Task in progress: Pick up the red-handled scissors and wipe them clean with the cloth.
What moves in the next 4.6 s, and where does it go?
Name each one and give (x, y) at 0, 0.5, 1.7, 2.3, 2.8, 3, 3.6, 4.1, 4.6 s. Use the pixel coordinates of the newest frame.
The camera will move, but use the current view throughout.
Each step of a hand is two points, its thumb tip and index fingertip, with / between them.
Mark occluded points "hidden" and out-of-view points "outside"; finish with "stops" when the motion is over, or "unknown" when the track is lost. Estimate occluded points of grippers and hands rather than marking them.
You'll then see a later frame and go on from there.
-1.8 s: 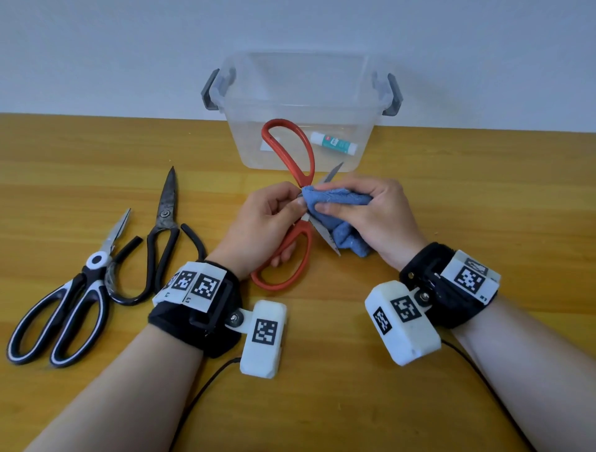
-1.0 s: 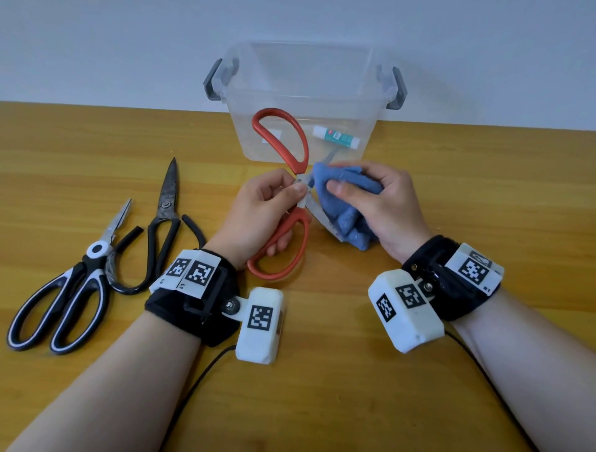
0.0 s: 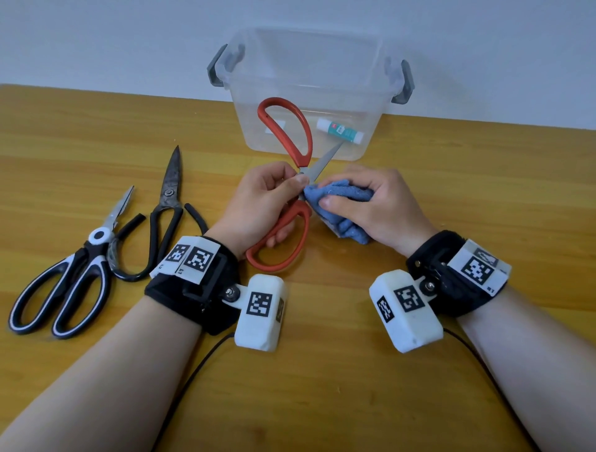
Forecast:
red-handled scissors: (304, 183) (305, 180) (311, 184) (310, 182) (307, 180) (305, 181) (300, 182) (263, 129) outside
blue cloth: (341, 209) (341, 210) (345, 213) (341, 214) (352, 208) (340, 216) (369, 202) (354, 213) (410, 157)
left hand: (302, 176)/(296, 195) (306, 176)/(299, 196) (311, 182)/(299, 203) (308, 181)/(297, 204) (308, 177)/(294, 198) (304, 175)/(295, 195) (301, 171)/(299, 190) (262, 110)/(279, 155) unknown
right hand: (324, 199)/(319, 192) (321, 198)/(317, 186) (325, 200)/(326, 199) (319, 206)/(317, 202) (332, 191)/(333, 189) (317, 210)/(313, 202) (358, 177)/(377, 196) (362, 154)/(351, 182) outside/(327, 36)

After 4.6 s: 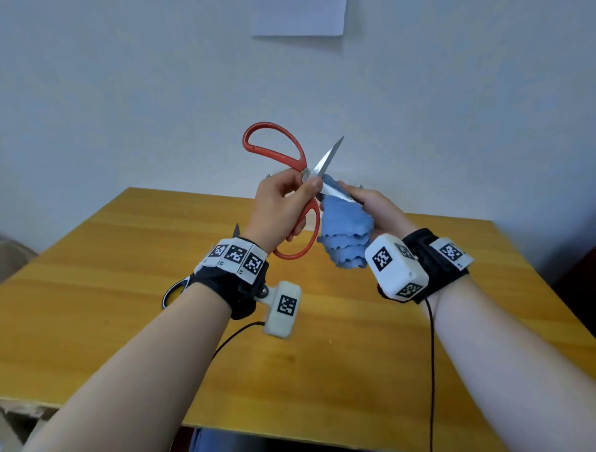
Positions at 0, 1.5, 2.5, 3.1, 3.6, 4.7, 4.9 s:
red-handled scissors: (309, 183) (328, 191) (354, 202) (353, 202) (362, 196) stops
blue cloth: (346, 226) (357, 197) (386, 194) (373, 225) (381, 208) (376, 221) (375, 221)
left hand: (316, 178)/(306, 201) (337, 179)/(328, 215) (358, 201)/(352, 226) (363, 211)/(342, 236) (367, 205)/(358, 232) stops
right hand: (335, 184)/(323, 198) (369, 183)/(341, 192) (384, 166)/(372, 195) (364, 204)/(346, 212) (373, 188)/(360, 200) (371, 200)/(359, 207) (371, 197)/(356, 204)

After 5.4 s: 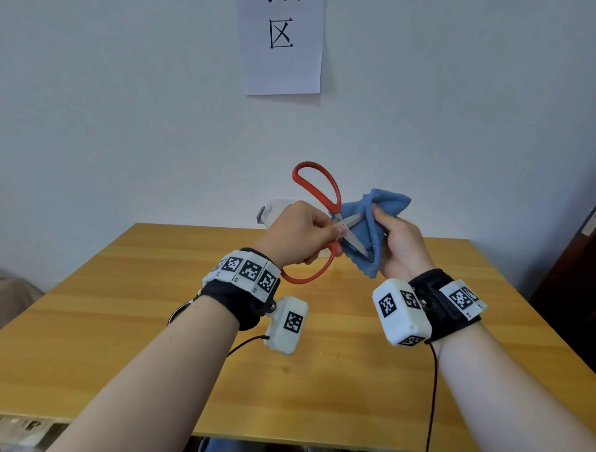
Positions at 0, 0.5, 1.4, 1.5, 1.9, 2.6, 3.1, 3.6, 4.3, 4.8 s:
red-handled scissors: (336, 224) (323, 221) (316, 230) (313, 229) (308, 221) (324, 228) (325, 228) (298, 213) (319, 232) (308, 229)
blue cloth: (369, 228) (334, 252) (344, 265) (349, 266) (377, 254) (350, 244) (352, 244) (376, 245) (346, 250) (361, 257)
left hand: (343, 226)/(337, 250) (322, 214)/(315, 236) (318, 213)/(314, 229) (315, 213)/(311, 229) (311, 206)/(307, 224) (328, 210)/(319, 234) (330, 212)/(324, 229) (299, 200)/(293, 217) (325, 214)/(329, 225) (310, 210)/(307, 228)
right hand: (369, 204)/(359, 214) (327, 229)/(320, 241) (330, 246)/(336, 257) (334, 248)/(339, 257) (362, 238)/(369, 251) (331, 228)/(333, 238) (337, 228)/(340, 239) (369, 227)/(365, 235) (324, 232)/(325, 245) (345, 247)/(351, 257)

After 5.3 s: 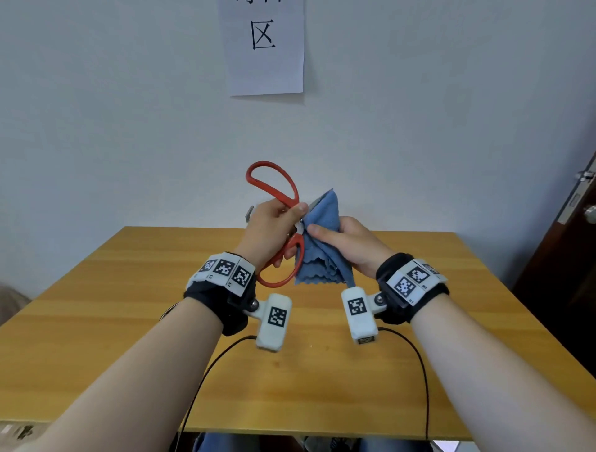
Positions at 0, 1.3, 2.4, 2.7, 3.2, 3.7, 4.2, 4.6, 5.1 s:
red-handled scissors: (298, 222) (281, 226) (301, 231) (279, 232) (299, 233) (308, 230) (295, 233) (297, 233) (281, 227)
blue cloth: (323, 242) (350, 255) (332, 239) (346, 241) (313, 257) (330, 245) (320, 250) (313, 263) (335, 269)
left hand: (304, 202)/(301, 220) (284, 209)/(279, 228) (309, 215)/(303, 245) (283, 213)/(282, 242) (304, 215)/(297, 244) (309, 216)/(300, 240) (297, 215)/(286, 240) (301, 221)/(289, 244) (278, 211)/(271, 234)
right hand: (304, 225)/(303, 234) (340, 235)/(337, 240) (326, 212)/(320, 222) (349, 210)/(341, 224) (303, 234)/(299, 234) (321, 217)/(316, 229) (326, 215)/(316, 230) (298, 244)/(300, 248) (316, 254)/(321, 262)

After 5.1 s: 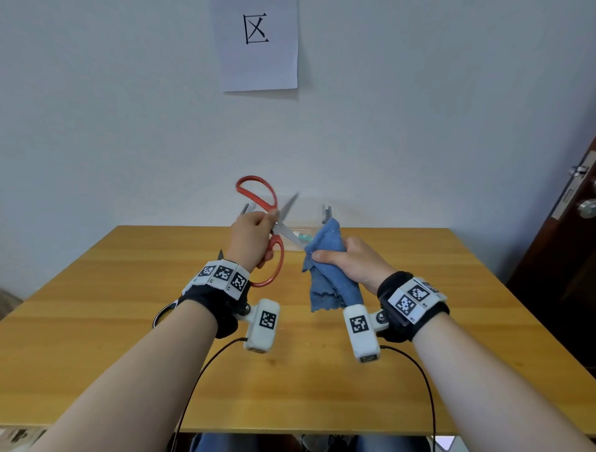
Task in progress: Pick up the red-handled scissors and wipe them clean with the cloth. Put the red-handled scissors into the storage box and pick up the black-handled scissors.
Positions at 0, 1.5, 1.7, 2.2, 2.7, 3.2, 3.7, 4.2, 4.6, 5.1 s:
red-handled scissors: (276, 225) (296, 206) (273, 191) (309, 203) (327, 215) (340, 211) (324, 246) (330, 227) (321, 203) (291, 208)
blue cloth: (329, 267) (347, 248) (395, 272) (361, 260) stops
left hand: (272, 209)/(266, 232) (293, 189)/(292, 211) (268, 175)/(275, 192) (308, 193)/(310, 208) (270, 189)/(277, 188) (313, 213)/(321, 221) (309, 219)/(313, 229) (281, 213)/(283, 221) (245, 198)/(247, 197) (256, 221)/(256, 213)
right hand: (311, 252)/(316, 260) (335, 239)/(336, 245) (382, 254)/(386, 267) (339, 244)/(335, 250) (338, 229)/(328, 249) (351, 213)/(331, 230) (332, 239)/(319, 249) (353, 225)/(349, 233) (332, 196)/(329, 204) (304, 203)/(300, 207)

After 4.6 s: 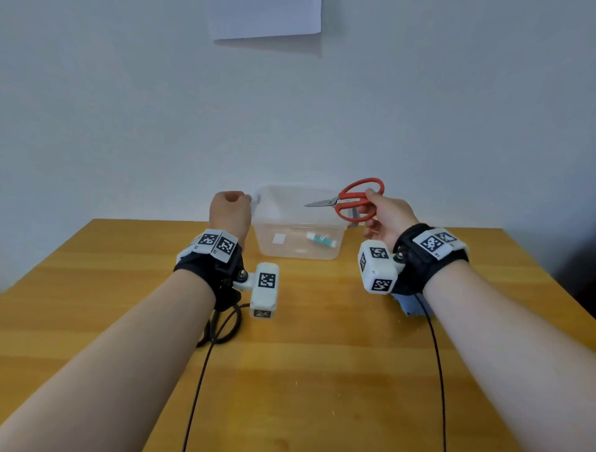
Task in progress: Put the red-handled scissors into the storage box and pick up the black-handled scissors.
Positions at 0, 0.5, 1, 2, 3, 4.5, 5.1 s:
red-handled scissors: (346, 200) (306, 205) (322, 236) stops
all-black iron scissors: (223, 324) (223, 324) (223, 324) (329, 402) (355, 331) (376, 328) (295, 356)
left hand: (245, 195)/(247, 194) (260, 224)/(260, 212) (257, 240)/(270, 227) (307, 332)/(307, 343) (271, 262)/(284, 279) (342, 262)/(349, 265) (295, 308)/(297, 311)
right hand: (365, 194)/(360, 205) (324, 201)/(319, 206) (347, 215)/(344, 212) (374, 340)/(371, 345) (364, 282)/(359, 293) (374, 264)/(354, 268) (434, 306)/(427, 295)

